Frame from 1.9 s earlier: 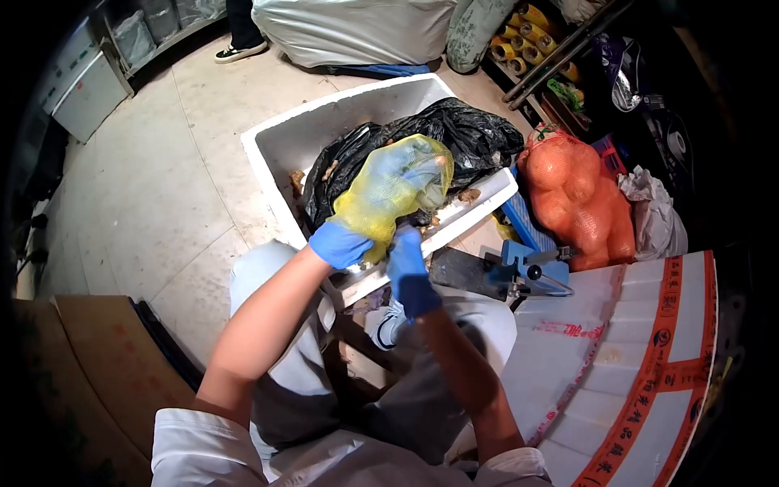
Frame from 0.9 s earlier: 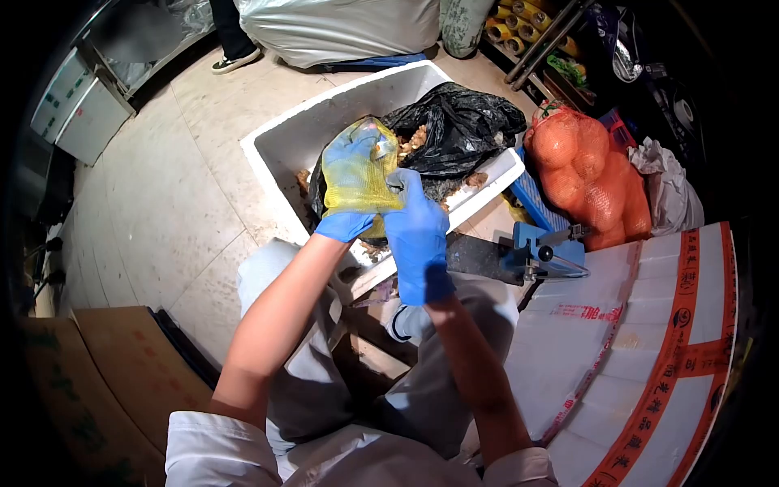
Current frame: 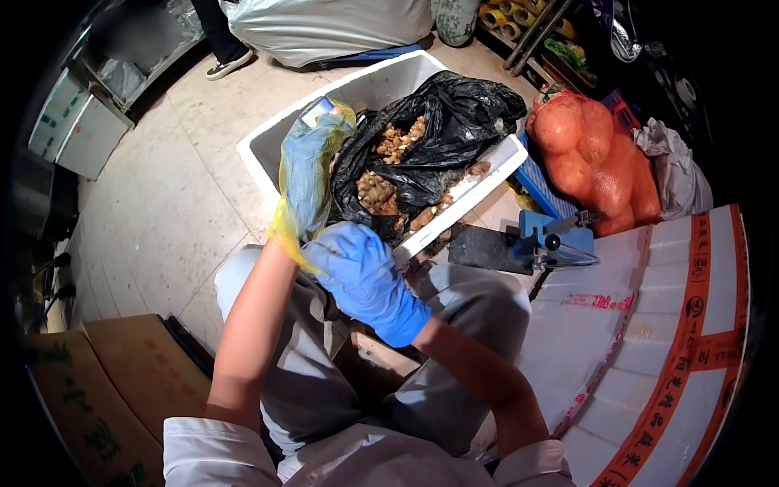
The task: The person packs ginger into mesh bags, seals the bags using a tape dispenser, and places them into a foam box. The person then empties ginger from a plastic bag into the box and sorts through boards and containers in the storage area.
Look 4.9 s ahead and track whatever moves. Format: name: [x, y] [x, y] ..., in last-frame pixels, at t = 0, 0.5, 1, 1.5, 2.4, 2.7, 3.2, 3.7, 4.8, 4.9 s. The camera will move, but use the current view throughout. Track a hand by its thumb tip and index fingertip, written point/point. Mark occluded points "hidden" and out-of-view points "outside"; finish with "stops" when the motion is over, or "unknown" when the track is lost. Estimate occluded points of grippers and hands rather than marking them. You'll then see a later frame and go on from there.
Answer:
yellow mesh bag: [307, 177] [272, 191] [248, 175] [261, 195] [261, 158] [262, 167] [266, 235] [413, 181] [310, 197] [287, 198]
large branched ginger root: hidden hidden hidden hidden hidden hidden hidden hidden [412, 210] [393, 200]
black plastic bag: [432, 140] [413, 137] [419, 139] [434, 139] [428, 143] [426, 150] [386, 145] [398, 139] [461, 119] [461, 119]
left hand: [337, 113]/[344, 115] [308, 125]/[316, 123] [272, 117]/[281, 119] [283, 128]/[291, 123] [280, 120]/[288, 132] [279, 120]/[284, 126] [264, 302]/[276, 266] [423, 125]/[424, 122] [328, 149]/[333, 143] [309, 133]/[318, 132]
right hand: [324, 270]/[307, 247] [373, 204]/[380, 199] [404, 167]/[398, 164] [480, 166]/[489, 159] [423, 134]/[411, 122] [418, 144]/[415, 136] [394, 190]/[397, 186] [413, 211]/[417, 203] [418, 211]/[426, 190] [416, 204]/[419, 181]

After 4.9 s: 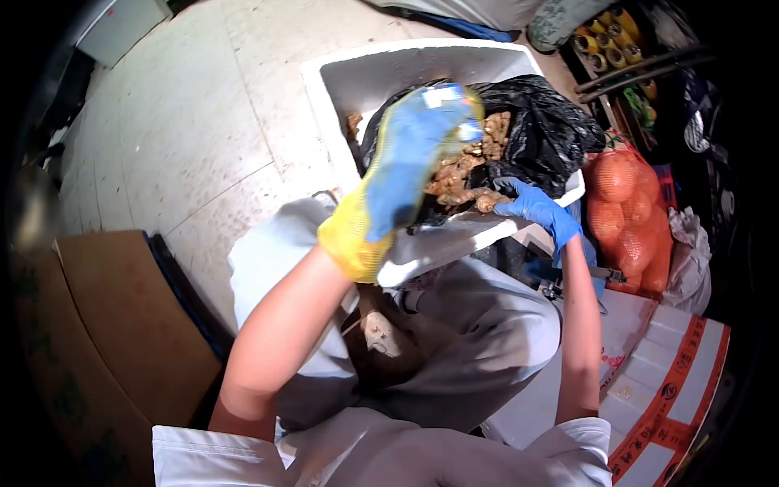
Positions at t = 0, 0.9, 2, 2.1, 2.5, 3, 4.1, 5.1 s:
yellow mesh bag: [402, 170] [449, 171] [441, 184] [435, 182] [417, 179] [425, 284] [448, 274] [435, 207]
large branched ginger root: [469, 195] [552, 131] [536, 168] [526, 167] [513, 170] [465, 349] [471, 371] [515, 112]
left hand: [474, 109]/[470, 108] [525, 138]/[522, 105] [495, 114]/[505, 114] [492, 119]/[502, 123] [493, 117]/[503, 126] [466, 306]/[484, 299] [497, 326]/[511, 300] [448, 60]/[470, 61]
right hand: [495, 211]/[498, 184] [576, 214]/[614, 163] [566, 171]/[565, 151] [550, 171]/[553, 150] [531, 202]/[538, 150] [475, 231]/[442, 226] [489, 201]/[474, 215] [510, 226]/[485, 224]

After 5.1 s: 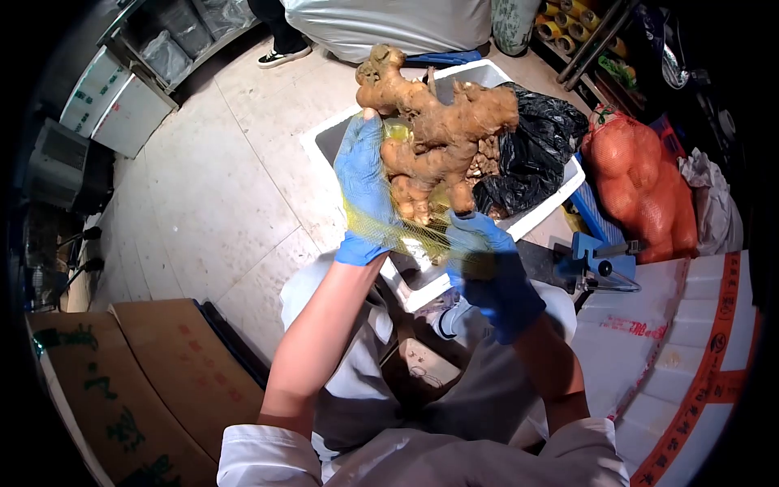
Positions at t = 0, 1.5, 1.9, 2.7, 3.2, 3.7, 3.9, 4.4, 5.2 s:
yellow mesh bag: [396, 225] [481, 235] [476, 224] [433, 163] [442, 167] [435, 164] [439, 166] [408, 168] [423, 167]
large branched ginger root: [436, 134] [471, 284] [472, 238] [420, 159] [425, 163] [420, 158] [422, 161] [392, 157] [405, 163]
left hand: [369, 119]/[391, 110] [468, 228]/[475, 223] [458, 195]/[453, 203] [369, 146]/[380, 151] [379, 150]/[391, 156] [379, 153]/[394, 146] [382, 153]/[398, 147] [360, 151]/[374, 145] [385, 158]/[402, 146]
right hand: [467, 224]/[446, 228] [567, 245]/[532, 211] [543, 219]/[553, 201] [555, 230]/[547, 214] [496, 198]/[488, 199] [475, 193]/[480, 160] [497, 195]/[487, 200] [602, 207]/[596, 226] [484, 217]/[482, 192]

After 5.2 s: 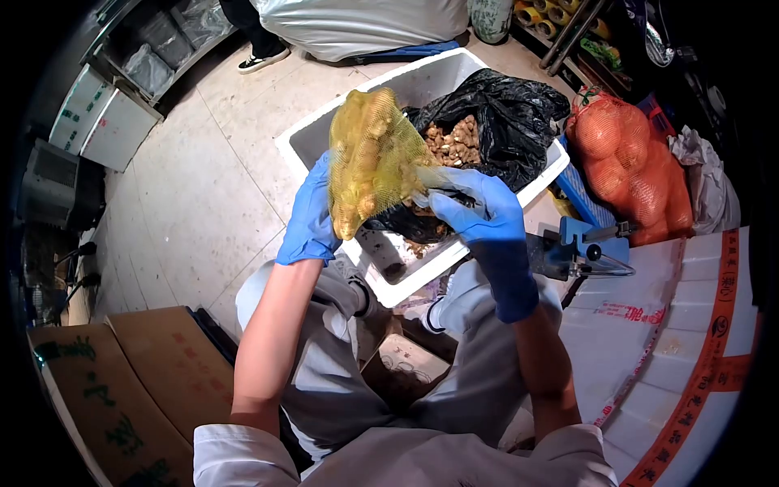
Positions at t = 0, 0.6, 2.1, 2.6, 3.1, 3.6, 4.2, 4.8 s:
yellow mesh bag: [375, 158] [398, 165] [378, 149] [389, 144] [397, 149] [407, 165] [393, 156] [513, 89]
large branched ginger root: [362, 156] [386, 161] [367, 154] [379, 149] [390, 152] [393, 160] [383, 157] [509, 113]
left hand: [339, 153]/[359, 139] [357, 157]/[379, 145] [353, 163]/[366, 150] [354, 162]/[367, 146] [355, 160]/[371, 145] [345, 152]/[359, 148] [337, 155]/[348, 156] [402, 152]/[421, 159]
right hand: [437, 204]/[434, 178] [454, 188]/[453, 171] [452, 187]/[454, 175] [403, 214]/[416, 217] [405, 197]/[416, 199] [486, 209]/[488, 212] [440, 158]/[448, 150] [549, 6]/[553, 18]

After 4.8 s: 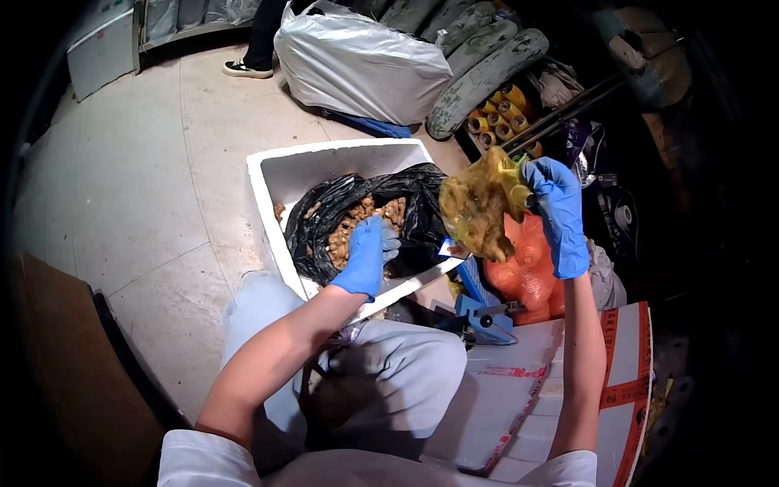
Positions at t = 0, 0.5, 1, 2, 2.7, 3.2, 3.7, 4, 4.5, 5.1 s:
yellow mesh bag: [484, 201] [513, 212] [499, 230] [453, 270] [459, 273] [449, 278] [441, 275] [446, 285] [429, 291] [408, 288]
large branched ginger root: [477, 213] [494, 221] [482, 240] [455, 275] [459, 275] [449, 280] [443, 280] [444, 288] [423, 297] [398, 304]
left hand: [379, 214]/[388, 223] [452, 227]/[442, 184] [443, 230]/[444, 213] [424, 237]/[415, 241] [422, 247]/[423, 238] [420, 252]/[418, 246] [411, 218]/[411, 222] [416, 223]/[410, 224] [427, 256]/[426, 252] [418, 232]/[418, 232]
right hand: [526, 165]/[523, 170] [589, 168]/[584, 174] [575, 188]/[561, 183] [477, 259]/[458, 249] [484, 264]/[467, 252] [476, 269]/[458, 257] [469, 275]/[456, 256] [458, 287]/[453, 261] [424, 309]/[425, 274] [404, 324]/[404, 286]

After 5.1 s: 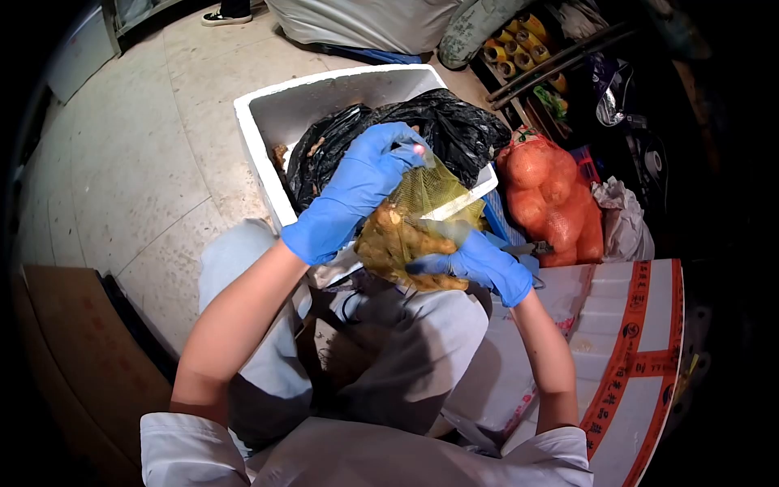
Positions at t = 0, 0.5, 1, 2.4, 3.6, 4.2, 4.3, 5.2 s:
yellow mesh bag: [417, 225] [406, 185] [456, 188] [571, 260] [482, 276] [482, 249] [477, 248] [473, 247]
large branched ginger root: [405, 246] [395, 191] [444, 223] [563, 274] [477, 280] hidden hidden hidden
blue bag sealer with lever: [517, 256] [517, 256] [517, 256] [517, 256] [517, 256] [517, 256] [539, 262] [497, 268]
left hand: [425, 154]/[426, 153] [416, 132]/[422, 133] [462, 179]/[462, 123] [589, 226]/[602, 225] [489, 267]/[481, 260] [494, 245]/[490, 238] stops
right hand: [415, 270]/[415, 223] [448, 191]/[443, 184] [489, 162]/[490, 152] [561, 281]/[563, 268] [454, 304]/[459, 301] [511, 270]/[523, 263] [500, 266]/[508, 256] [394, 254]/[394, 253]

